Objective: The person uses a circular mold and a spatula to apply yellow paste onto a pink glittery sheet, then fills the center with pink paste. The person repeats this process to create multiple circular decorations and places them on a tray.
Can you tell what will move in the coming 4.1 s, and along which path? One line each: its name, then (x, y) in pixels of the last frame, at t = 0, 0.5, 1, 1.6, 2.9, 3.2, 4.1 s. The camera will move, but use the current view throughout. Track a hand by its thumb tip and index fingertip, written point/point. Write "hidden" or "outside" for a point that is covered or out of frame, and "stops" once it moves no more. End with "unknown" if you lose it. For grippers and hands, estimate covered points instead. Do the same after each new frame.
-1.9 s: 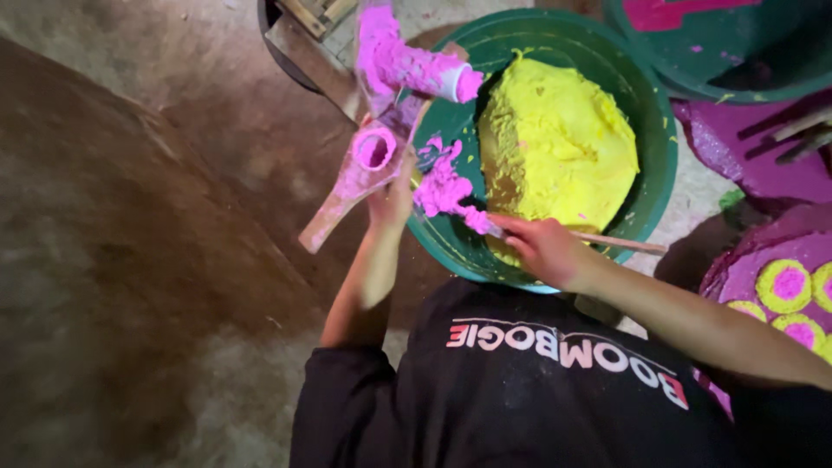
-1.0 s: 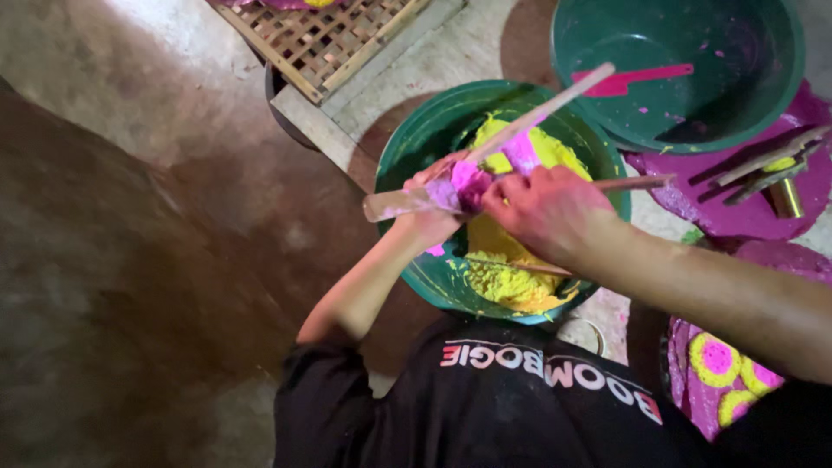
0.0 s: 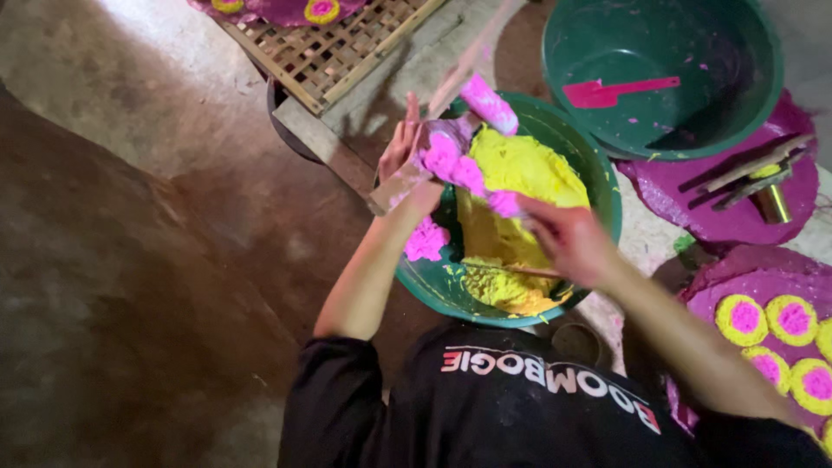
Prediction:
wooden press with pink paste: (445, 140) (472, 194) (464, 198) (414, 145) (543, 193) (734, 318) (741, 309)
wooden spatula with pink paste: (546, 221) (593, 212) (562, 215) (511, 217) hidden (544, 160) (544, 160)
left hand: (455, 154)/(447, 103) (476, 210)/(483, 178) (479, 214)/(472, 169) (423, 138)/(400, 95) (519, 255)/(523, 250) (672, 339)/(680, 321) (658, 295)/(673, 263)
right hand: (528, 227)/(518, 200) (526, 238)/(498, 207) (501, 232)/(496, 213) (499, 216)/(485, 193) (630, 215)/(600, 169) outside (747, 408)/(715, 346)

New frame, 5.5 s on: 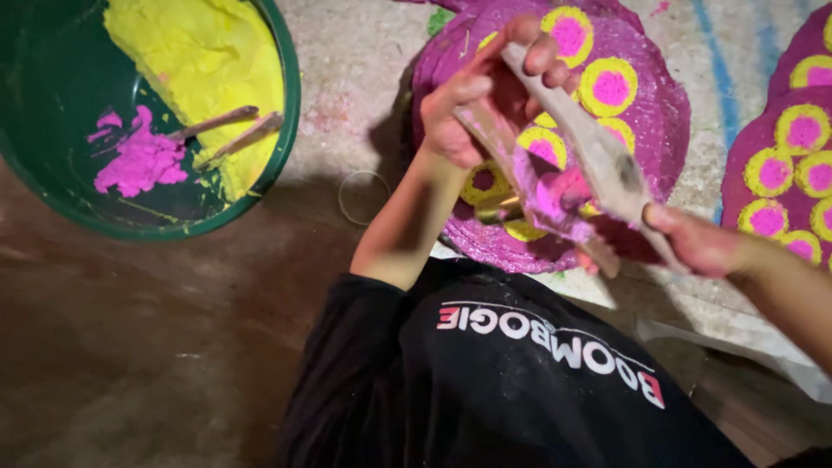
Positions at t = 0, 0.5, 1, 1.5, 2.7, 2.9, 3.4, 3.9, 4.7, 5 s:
wooden press with pink paste: (566, 169) (530, 148) (535, 160) (573, 170) (635, 161) (598, 129) (453, 59) (383, 100) (430, 119) (430, 119)
pink sheet with ten yellow and pink rounds: (556, 127) (556, 127) (556, 127) (556, 127) (556, 127) (556, 127) (556, 127) (556, 127) (610, 185) (608, 182)
left hand: (466, 93)/(527, 40) (434, 53)/(456, 47) (444, 55)/(474, 49) (496, 68)/(523, 67) (568, 50)/(589, 60) outside/(561, 6) (352, 199)/(369, 194) (388, 201)/(400, 198) (508, 132)/(514, 101) (517, 138)/(530, 117)
right hand: (648, 204)/(577, 224) (585, 185)/(561, 219) (605, 191)/(562, 225) (638, 203)/(606, 247) (685, 200)/(660, 242) (670, 186)/(612, 210) (470, 76)/(434, 107) (380, 136)/(360, 151) (682, 211)/(707, 198) (680, 207)/(697, 204)

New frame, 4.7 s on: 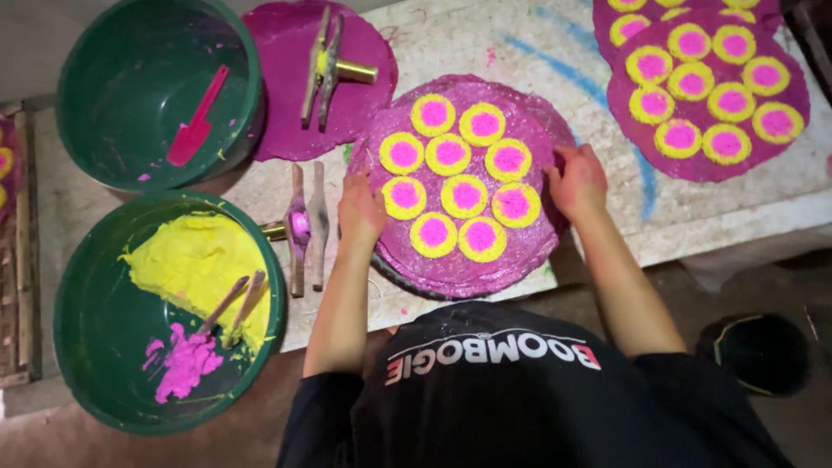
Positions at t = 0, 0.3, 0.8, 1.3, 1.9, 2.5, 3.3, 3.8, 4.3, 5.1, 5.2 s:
wooden press with yellow paste: (326, 66) (326, 66) (326, 66) (326, 66) (326, 66) (326, 66) (347, 49) (437, 95) (405, 187) (389, 178) (380, 176)
white ring mold: hidden hidden hidden hidden hidden hidden (368, 260) (394, 211) (389, 212) stops
pink sheet with ten yellow and pink rounds: (462, 182) (468, 180) (480, 177) (683, 143) (673, 188) stops
left hand: (376, 189)/(366, 167) (382, 189)/(379, 170) (402, 176)/(403, 153) (609, 101)/(627, 71) (639, 98)/(652, 71) (286, 264)/(266, 248) (358, 268)/(352, 266) (386, 200)/(377, 195) (289, 154)/(319, 159) (288, 159)/(310, 169) (278, 157)/(302, 166)
right hand: (549, 168)/(559, 147) (547, 166)/(556, 156) (554, 153)/(558, 147) (810, 130)/(811, 132) (799, 230)/(820, 223) (458, 125)/(456, 118) (355, 57)/(347, 59) (467, 110)/(452, 135) (454, 179)/(479, 214) (421, 171)/(448, 185) (416, 172)/(438, 185)

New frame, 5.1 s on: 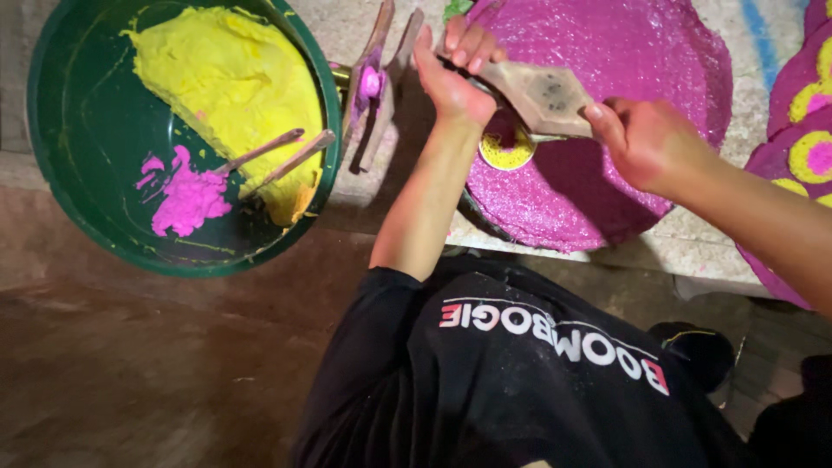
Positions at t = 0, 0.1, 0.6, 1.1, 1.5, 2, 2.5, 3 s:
wooden press with yellow paste: (539, 100) (530, 94) (575, 111) (707, 143) (694, 115) (562, 340) (451, 241) (284, 161)
white ring mold: (507, 142) (507, 142) (507, 142) (506, 146) (534, 76) stops
left hand: (423, 23)/(448, 49) (413, 15)/(441, 42) (464, 39)/(501, 44) (509, 183)/(497, 94) (606, 174)/(638, 56) (601, 358)/(610, 317) (394, 357)/(439, 302) (300, 232)/(315, 225)
right hand: (590, 110)/(602, 135) (583, 109)/(590, 131) (647, 122)/(651, 165) (747, 216)/(681, 208) (705, 209)/(679, 205) (692, 387)/(690, 314) (635, 256)/(643, 222) (480, 190)/(494, 118)

